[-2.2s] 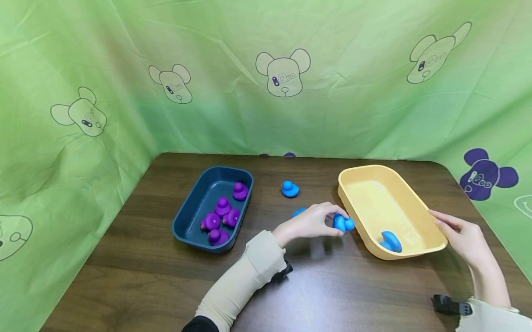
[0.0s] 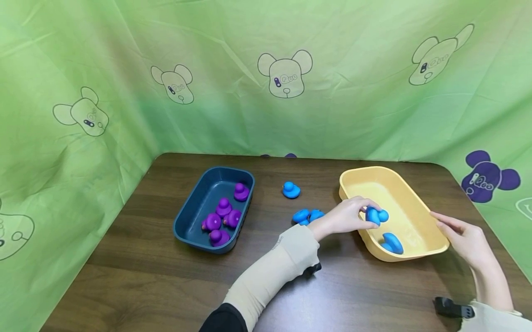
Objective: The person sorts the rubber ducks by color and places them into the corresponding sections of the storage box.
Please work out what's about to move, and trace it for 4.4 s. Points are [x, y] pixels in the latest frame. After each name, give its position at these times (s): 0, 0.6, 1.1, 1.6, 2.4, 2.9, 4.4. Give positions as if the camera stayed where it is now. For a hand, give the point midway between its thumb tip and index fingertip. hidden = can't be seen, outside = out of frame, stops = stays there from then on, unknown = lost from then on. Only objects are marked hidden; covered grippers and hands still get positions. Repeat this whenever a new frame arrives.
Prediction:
blue rubber duck: [377, 216] [377, 223] [399, 213] stops
left hand: [393, 219] [394, 216] [385, 216] [372, 218] [344, 210] [331, 208] [319, 215]

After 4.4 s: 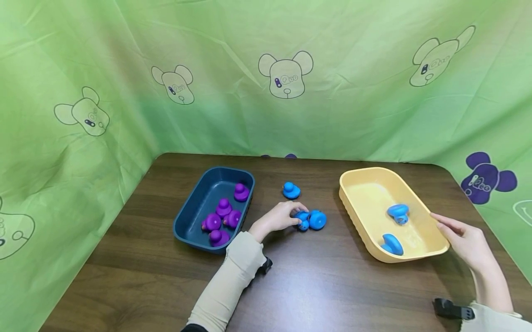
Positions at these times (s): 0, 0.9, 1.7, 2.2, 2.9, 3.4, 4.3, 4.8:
blue rubber duck: [303, 220] [301, 221] [299, 219] [300, 216] [308, 212] [320, 208] [344, 208] [356, 209]
left hand: [319, 216] [319, 218] [318, 215] [318, 212] [327, 207] [339, 204] [364, 204] [377, 206]

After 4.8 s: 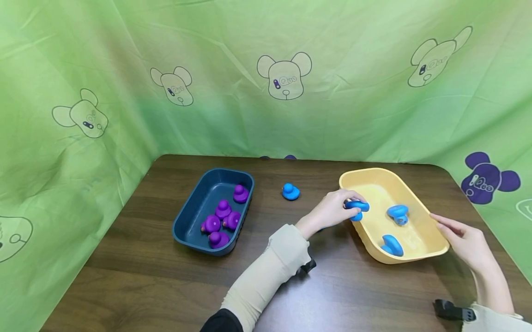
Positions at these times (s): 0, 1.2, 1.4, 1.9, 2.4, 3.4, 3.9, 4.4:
blue rubber duck: [357, 209] [370, 212] [374, 218] stops
left hand: [377, 206] [390, 210] [388, 209] [374, 210] [361, 213] [343, 218] [337, 220] [335, 221]

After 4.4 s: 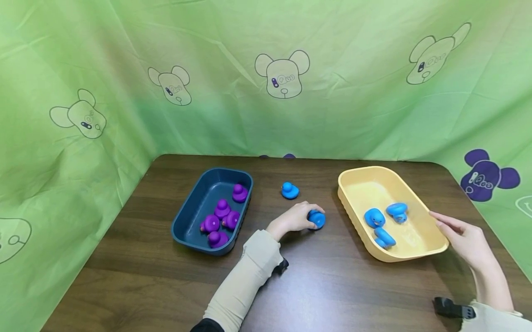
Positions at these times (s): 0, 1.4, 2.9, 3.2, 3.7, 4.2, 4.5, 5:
blue rubber duck: [317, 219] [318, 216] [340, 199] [346, 197] [352, 196] [358, 196] stops
left hand: [334, 220] [335, 218] [356, 200] [362, 198] [369, 197] [375, 197] stops

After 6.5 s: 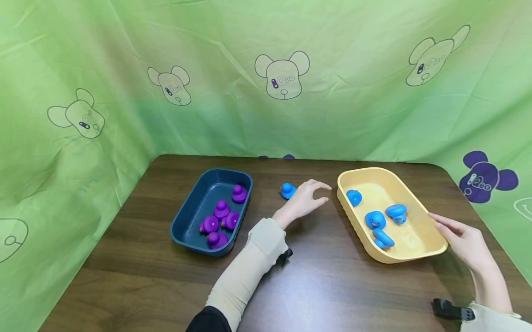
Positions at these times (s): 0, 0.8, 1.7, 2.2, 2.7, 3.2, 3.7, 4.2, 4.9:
blue rubber duck: [288, 191] [288, 191] [290, 192] [291, 191] [290, 191] [290, 191] [290, 191] [294, 190] [301, 188]
left hand: [344, 193] [319, 187] [307, 184] [304, 184] stops

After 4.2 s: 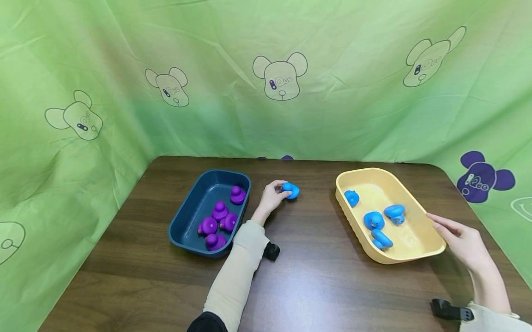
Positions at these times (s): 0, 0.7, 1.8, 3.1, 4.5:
blue rubber duck: [292, 191] [300, 189] [327, 190] [353, 194] [365, 217]

